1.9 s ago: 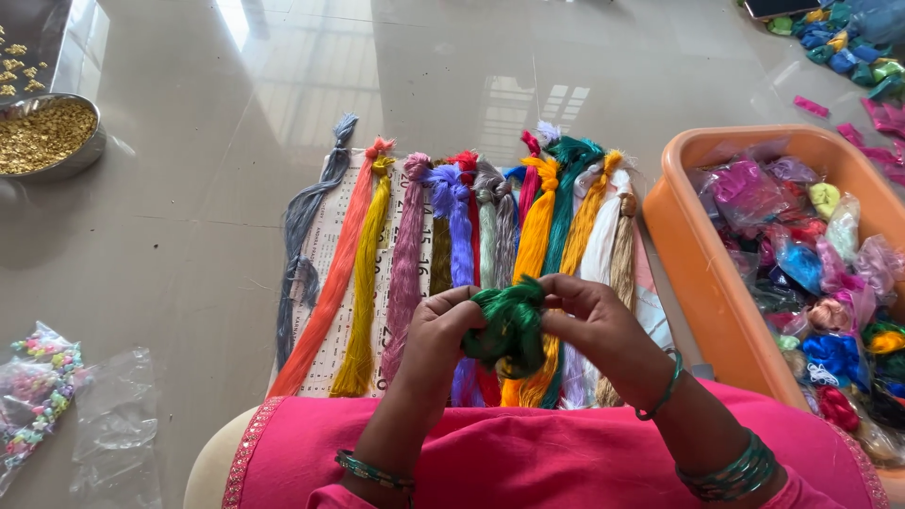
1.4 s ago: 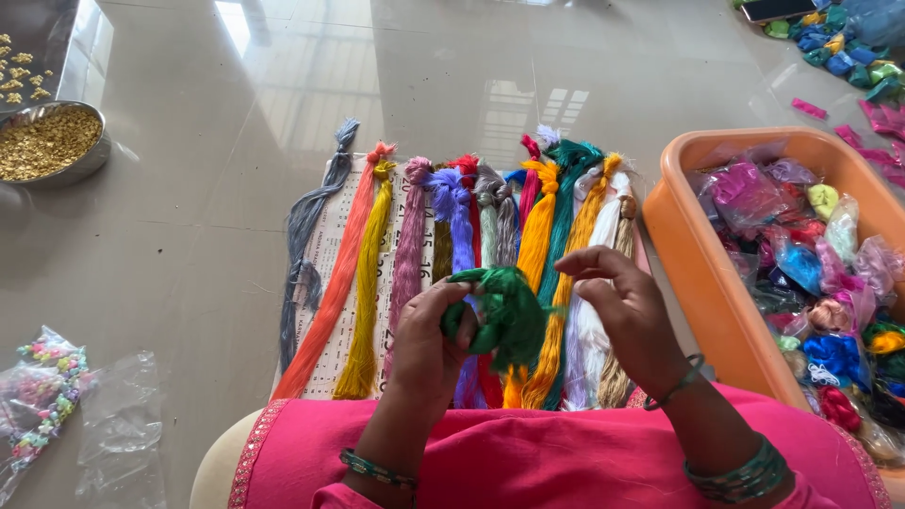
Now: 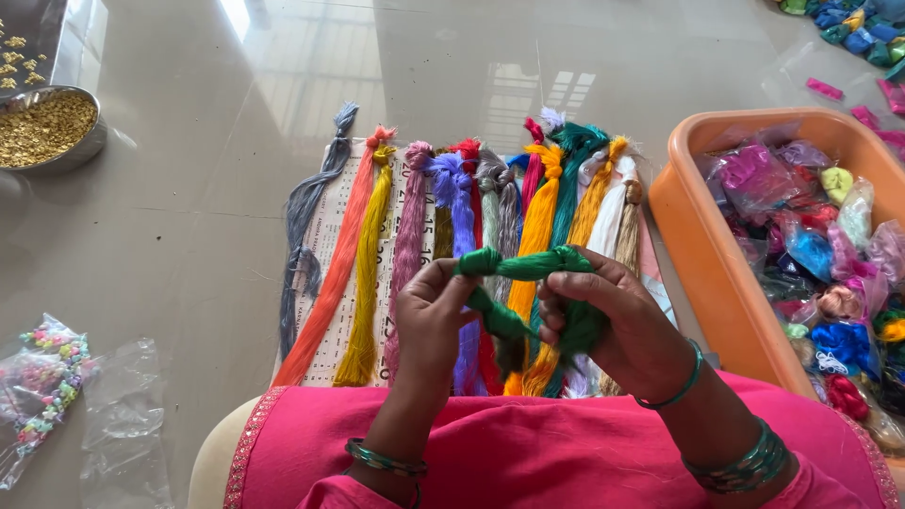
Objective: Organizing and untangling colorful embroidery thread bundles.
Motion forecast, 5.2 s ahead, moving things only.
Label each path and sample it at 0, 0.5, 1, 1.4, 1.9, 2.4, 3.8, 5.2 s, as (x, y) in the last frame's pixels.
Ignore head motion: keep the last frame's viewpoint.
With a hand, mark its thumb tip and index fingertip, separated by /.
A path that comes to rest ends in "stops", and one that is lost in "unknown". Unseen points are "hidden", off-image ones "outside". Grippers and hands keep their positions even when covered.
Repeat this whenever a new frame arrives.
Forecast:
green thread bundle: (526, 269) (544, 257) (531, 262) (568, 260) (489, 287) (508, 287) (465, 320) (486, 293)
left hand: (469, 269)/(476, 270) (484, 287)/(490, 303) (456, 284)/(490, 275) (479, 328)/(500, 287) (477, 299)/(502, 293) (449, 296)/(459, 286) (325, 241)/(368, 226) (334, 232)/(396, 206)
right hand: (562, 275)/(550, 281) (625, 243)/(606, 239) (628, 268)/(613, 272) (690, 216)/(674, 220) (561, 377)/(533, 277) (557, 313)/(538, 286) (552, 279)/(505, 307) (516, 307)/(490, 311)

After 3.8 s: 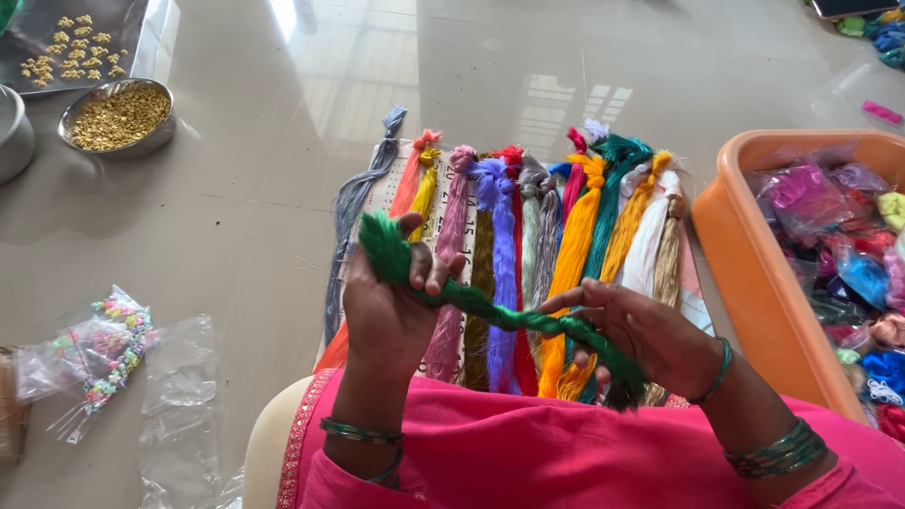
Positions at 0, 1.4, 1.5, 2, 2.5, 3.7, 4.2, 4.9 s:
green thread bundle: (505, 317) (528, 291) (529, 288) (533, 321) (496, 314) (461, 290) (494, 285) (546, 287)
left hand: (374, 231)/(416, 219) (389, 222)/(445, 201) (403, 226)/(421, 206) (517, 273)/(531, 281) (405, 235)/(421, 233) (396, 238)/(423, 222) (415, 236)/(416, 224) (542, 299)/(527, 270)
right hand: (594, 282)/(543, 307) (556, 307)/(529, 309) (559, 304)/(531, 305) (557, 298)/(522, 329) (571, 285)/(517, 314) (530, 353)/(513, 339) (533, 323)/(522, 286) (565, 306)/(549, 272)

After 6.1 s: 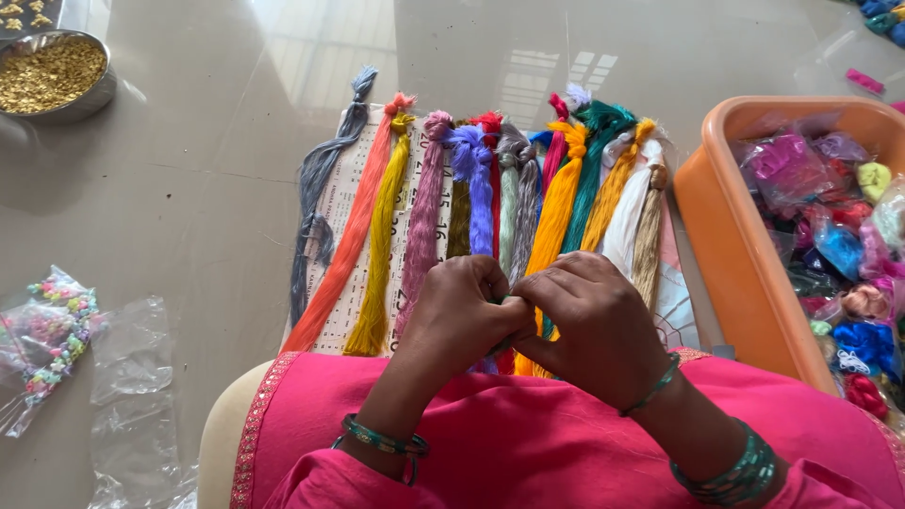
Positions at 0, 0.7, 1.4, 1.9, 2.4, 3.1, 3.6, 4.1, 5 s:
green thread bundle: (511, 305) (522, 324) (531, 313) (526, 284) (533, 290) (536, 275) (520, 289) (524, 307) (529, 301)
left hand: (521, 307)/(499, 308) (522, 300)/(521, 310) (505, 274)/(519, 284) (528, 292)/(521, 300) (510, 264)/(526, 276) (523, 285)/(521, 278) (510, 262)/(514, 274) (490, 253)/(519, 262) (502, 268)/(517, 266)
right hand: (516, 329)/(524, 294) (544, 299)/(537, 273) (557, 295)/(546, 274) (544, 301)/(542, 272) (555, 295)/(562, 269) (557, 283)/(566, 259) (550, 299)/(553, 273) (544, 333)/(535, 262) (555, 311)/(559, 272)

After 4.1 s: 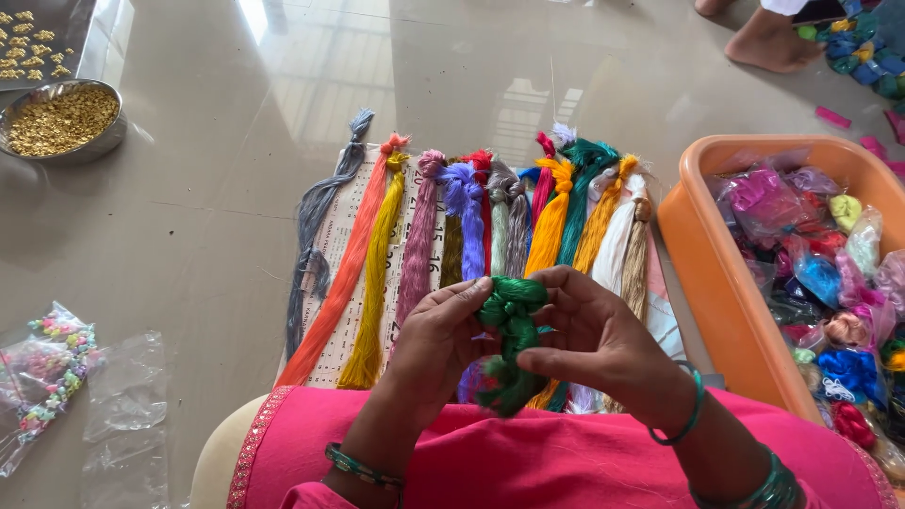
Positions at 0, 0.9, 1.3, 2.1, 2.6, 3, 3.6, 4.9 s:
green thread bundle: (513, 334) (519, 328) (528, 316) (515, 330) (513, 344) (518, 325) (530, 325) (524, 313)
left hand: (480, 280)/(508, 289) (492, 295)/(507, 293) (505, 298)/(517, 291) (495, 306)/(517, 310) (493, 294)/(513, 312) (485, 288)/(513, 291) (509, 319)/(522, 298) (514, 320)/(503, 299)
right hand: (533, 360)/(524, 290) (544, 338)/(547, 299) (549, 310)/(558, 283) (545, 318)/(530, 293) (540, 351)/(536, 316) (554, 309)/(530, 285) (550, 316)/(541, 293) (554, 305)/(554, 285)

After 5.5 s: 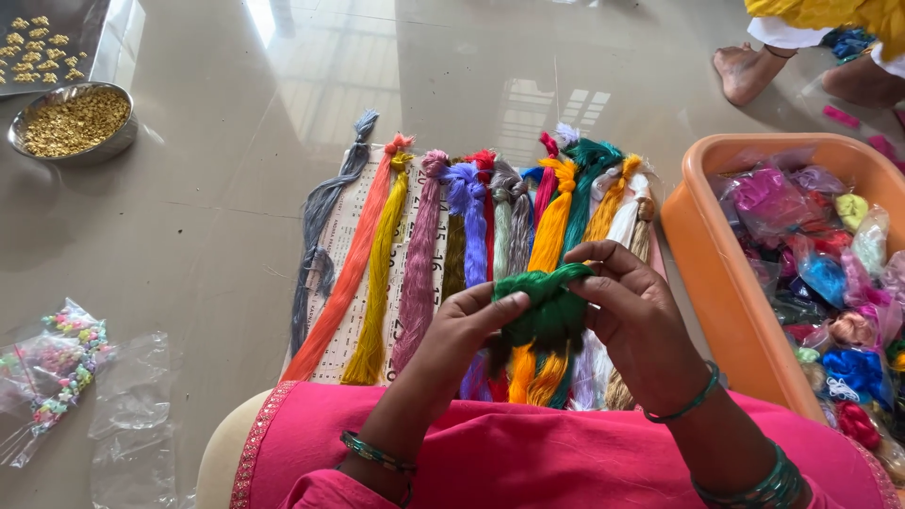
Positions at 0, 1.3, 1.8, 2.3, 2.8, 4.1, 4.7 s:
green thread bundle: (542, 303) (536, 305) (536, 309) (542, 309) (514, 314) (529, 295) (510, 301)
left hand: (520, 301)/(534, 298) (505, 303)/(509, 276) (503, 302)/(504, 287) (509, 292)/(504, 303) (494, 296)/(492, 304) (508, 307)/(505, 295) (492, 289)/(492, 281)
right hand: (589, 279)/(574, 256) (558, 299)/(542, 266) (564, 285)/(550, 279) (563, 285)/(553, 266) (535, 308)/(528, 288) (535, 310)/(531, 277) (550, 283)/(536, 281)

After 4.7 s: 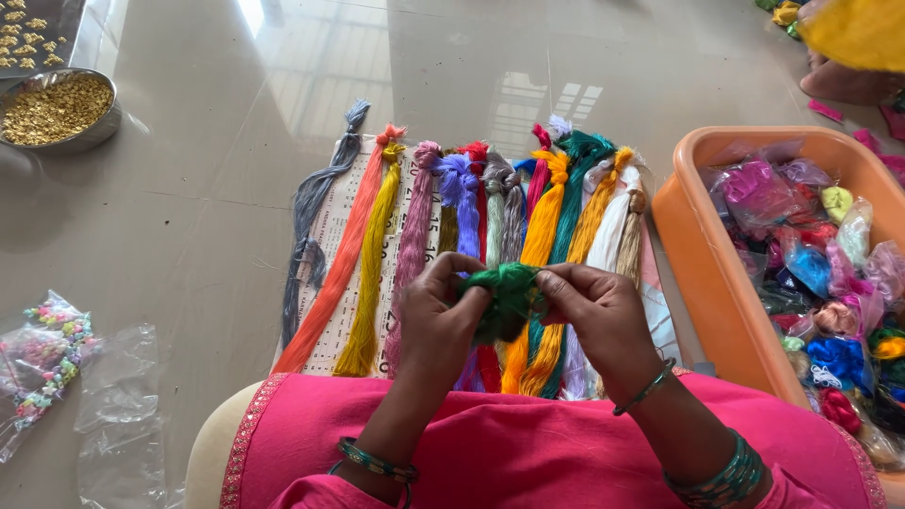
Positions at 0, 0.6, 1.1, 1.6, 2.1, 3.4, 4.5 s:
green thread bundle: (505, 297) (491, 305) (499, 308) (503, 309) (515, 306) (525, 305) (480, 304)
left hand: (487, 286)/(487, 277) (491, 287)/(490, 284) (482, 281)/(485, 285) (501, 294)/(493, 292) (501, 293)/(501, 286) (500, 286)/(515, 276) (441, 261)/(461, 259)
right hand: (546, 279)/(531, 277) (517, 297)/(509, 268) (558, 265)/(547, 242) (525, 302)/(514, 278) (538, 304)/(528, 278) (553, 275)/(531, 258) (598, 270)/(583, 267)

